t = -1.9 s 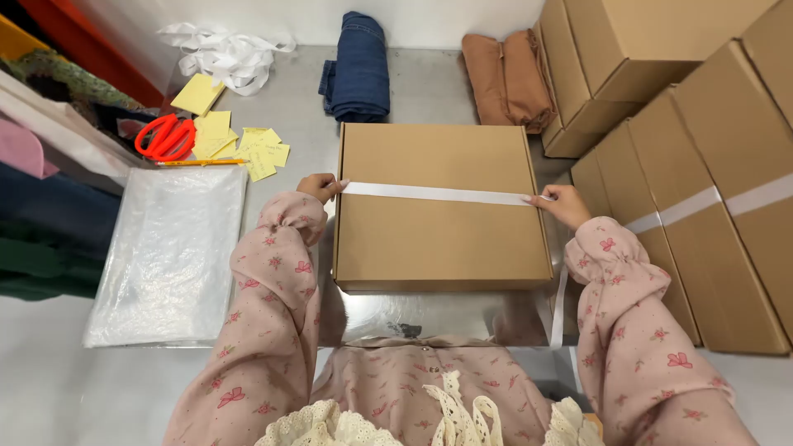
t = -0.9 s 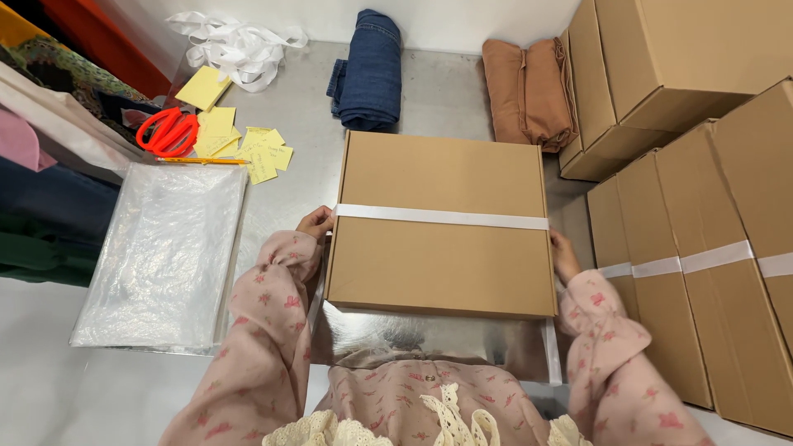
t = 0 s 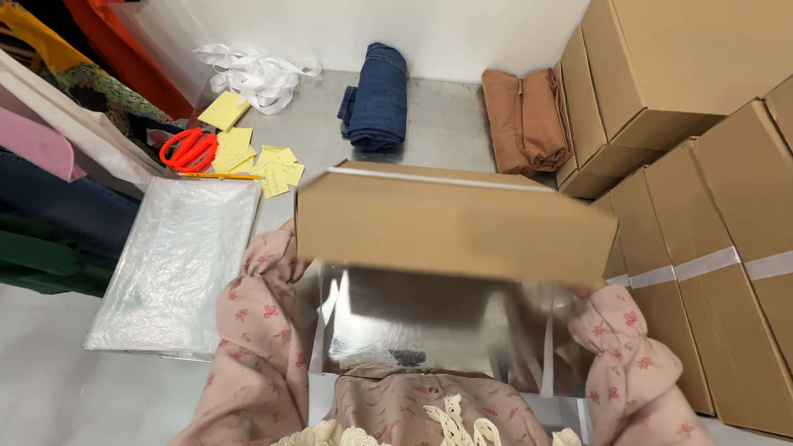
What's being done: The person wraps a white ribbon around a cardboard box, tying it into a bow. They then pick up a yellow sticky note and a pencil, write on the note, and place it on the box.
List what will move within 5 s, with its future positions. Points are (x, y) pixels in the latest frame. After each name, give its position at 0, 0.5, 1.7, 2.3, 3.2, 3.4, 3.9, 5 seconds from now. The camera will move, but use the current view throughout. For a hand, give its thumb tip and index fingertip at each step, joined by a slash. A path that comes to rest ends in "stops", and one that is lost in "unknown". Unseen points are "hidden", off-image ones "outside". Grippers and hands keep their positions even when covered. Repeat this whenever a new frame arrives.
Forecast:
brown cardboard box: (451, 223) (449, 152) stops
long white ribbon: (441, 181) (524, 239) (466, 207) (452, 205) (445, 204) (439, 210) (442, 204) (451, 190)
left hand: (351, 172)/(352, 179) (336, 193)/(343, 192) (418, 194)/(422, 190) (435, 193)/(438, 191) (443, 197)/(447, 201) (442, 213)/(440, 216) (445, 194)/(448, 197) (455, 179)/(450, 188)
right hand: (558, 223)/(552, 223) (536, 205)/(532, 204) (471, 192)/(470, 189) (462, 187)/(458, 186) (447, 189)/(445, 193) (446, 196)/(445, 196) (462, 198)/(472, 199) (552, 256)/(560, 232)

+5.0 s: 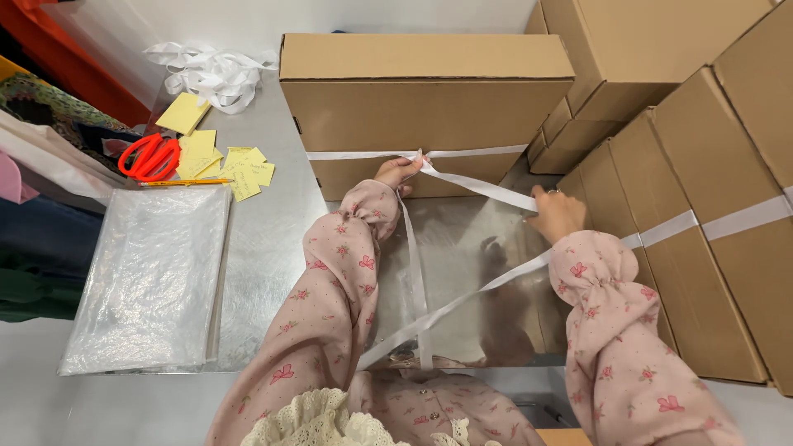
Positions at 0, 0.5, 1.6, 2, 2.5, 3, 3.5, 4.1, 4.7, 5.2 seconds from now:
left hand: (428, 153)/(424, 163) (427, 169)/(421, 170) (416, 168)/(401, 176) (412, 163)/(397, 178) (413, 189)/(414, 173) (417, 179)/(420, 177) (419, 167)/(428, 162) (426, 151)/(433, 149) (439, 76)/(443, 76) (431, 63)/(439, 71)
right hand: (529, 223)/(535, 199) (419, 183)/(430, 173) (430, 173)/(436, 183) (433, 165)/(434, 172) (435, 168)/(439, 175) (433, 167)/(435, 174) (434, 178)/(434, 178) (419, 186)/(423, 180) (413, 195)/(419, 195) (423, 206)/(420, 201)

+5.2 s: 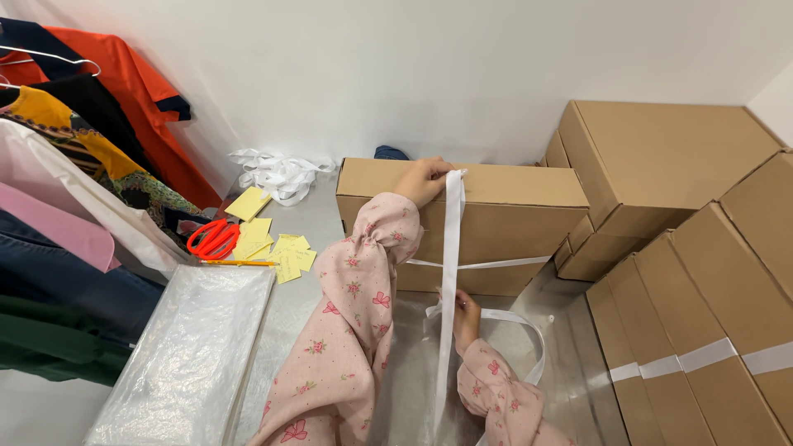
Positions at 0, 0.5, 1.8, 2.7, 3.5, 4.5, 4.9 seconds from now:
brown cardboard box: (457, 225) (457, 225) (457, 225) (457, 225) (450, 231) (441, 228) (430, 241)
long white ribbon: (450, 264) (444, 266) (452, 261) (455, 269) (459, 270) (433, 261) (410, 283)
left hand: (454, 174)/(461, 181) (451, 168)/(461, 167) (455, 180)/(465, 163) (464, 198)/(461, 163) (469, 224)/(468, 166) (386, 204)/(386, 151) (341, 236)/(352, 165)
right hand: (445, 293)/(442, 289) (449, 292)/(450, 290) (457, 302)/(458, 300) (452, 304)/(448, 296) (451, 304)/(446, 292) (503, 310)/(493, 299) (500, 281)/(495, 270)

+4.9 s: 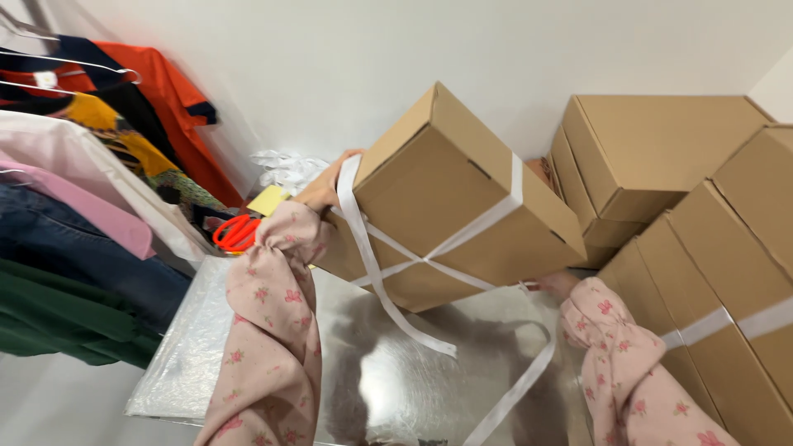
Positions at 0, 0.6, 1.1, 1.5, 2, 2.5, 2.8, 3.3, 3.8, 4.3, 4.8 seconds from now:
brown cardboard box: (440, 211) (435, 217) (420, 271) (404, 314) (399, 311) (409, 299) (405, 300) (417, 302) (430, 295) (443, 295) (430, 283)
long white ribbon: (423, 260) (423, 266) (367, 289) (441, 271) (437, 272) (436, 270) (426, 271) (424, 287) (432, 294) (447, 311) (446, 307)
left hand: (361, 211)/(371, 150) (360, 222)/(366, 159) (363, 298)/(384, 216) (372, 343)/(411, 281) (382, 350)/(422, 309) (398, 355)/(431, 329) (411, 366)/(429, 338) (417, 334)/(427, 330) (442, 278)/(448, 281) (461, 264)/(466, 266) (455, 264)/(456, 260)
right hand: (508, 262)/(504, 254) (504, 255)/(501, 249) (504, 260)/(502, 256) (478, 257)/(487, 248) (459, 234)/(467, 232) (465, 224)/(467, 226) (467, 232)/(468, 231) (464, 230)/(463, 231) (469, 233)/(468, 234) (457, 233)/(455, 235) (452, 235)/(448, 237)

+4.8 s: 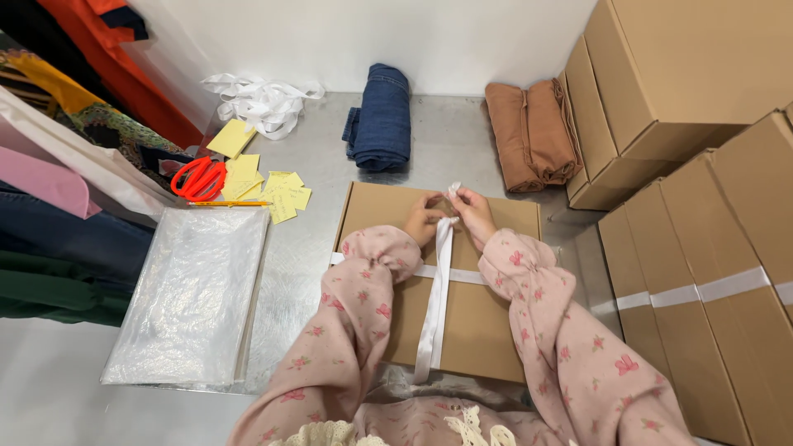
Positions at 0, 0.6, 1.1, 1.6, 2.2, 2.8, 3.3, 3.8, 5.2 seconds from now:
long white ribbon: (441, 269) (440, 269) (439, 267) (438, 259) (436, 256) (432, 249) stops
left hand: (450, 221)/(452, 217) (450, 226)/(454, 225) (446, 224)/(450, 222) (447, 218)/(449, 215) (436, 217)/(443, 211) (439, 212)/(435, 207) (438, 215)/(437, 211) (447, 249)/(445, 241) (443, 235)/(440, 235)
right hand: (448, 191)/(444, 192) (459, 181)/(454, 183) (456, 189)/(436, 205) (467, 219)/(454, 199) (437, 240)/(451, 209) (434, 225)/(439, 208) (432, 221)/(432, 213) (436, 220)/(432, 215) (443, 237)/(436, 220)

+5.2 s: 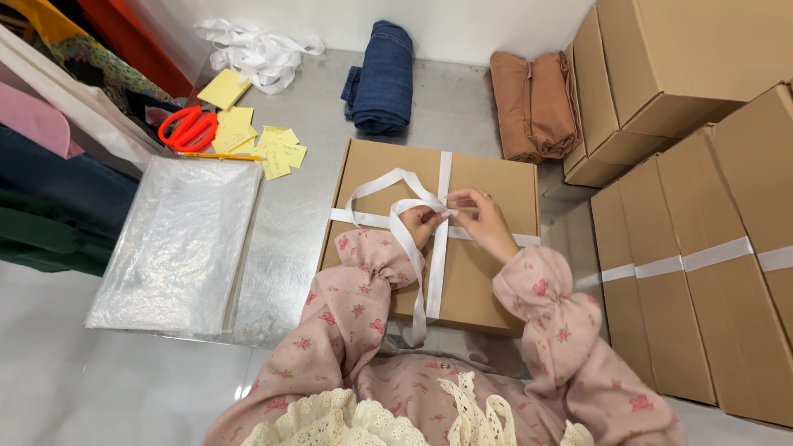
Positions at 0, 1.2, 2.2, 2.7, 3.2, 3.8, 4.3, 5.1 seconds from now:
right hand: (453, 214)/(447, 196) (472, 174)/(470, 162) (461, 195)/(457, 201) (434, 188)/(439, 177) (431, 200)/(432, 189) (451, 220)/(447, 199) (443, 220)/(451, 194) (483, 209)/(476, 197)

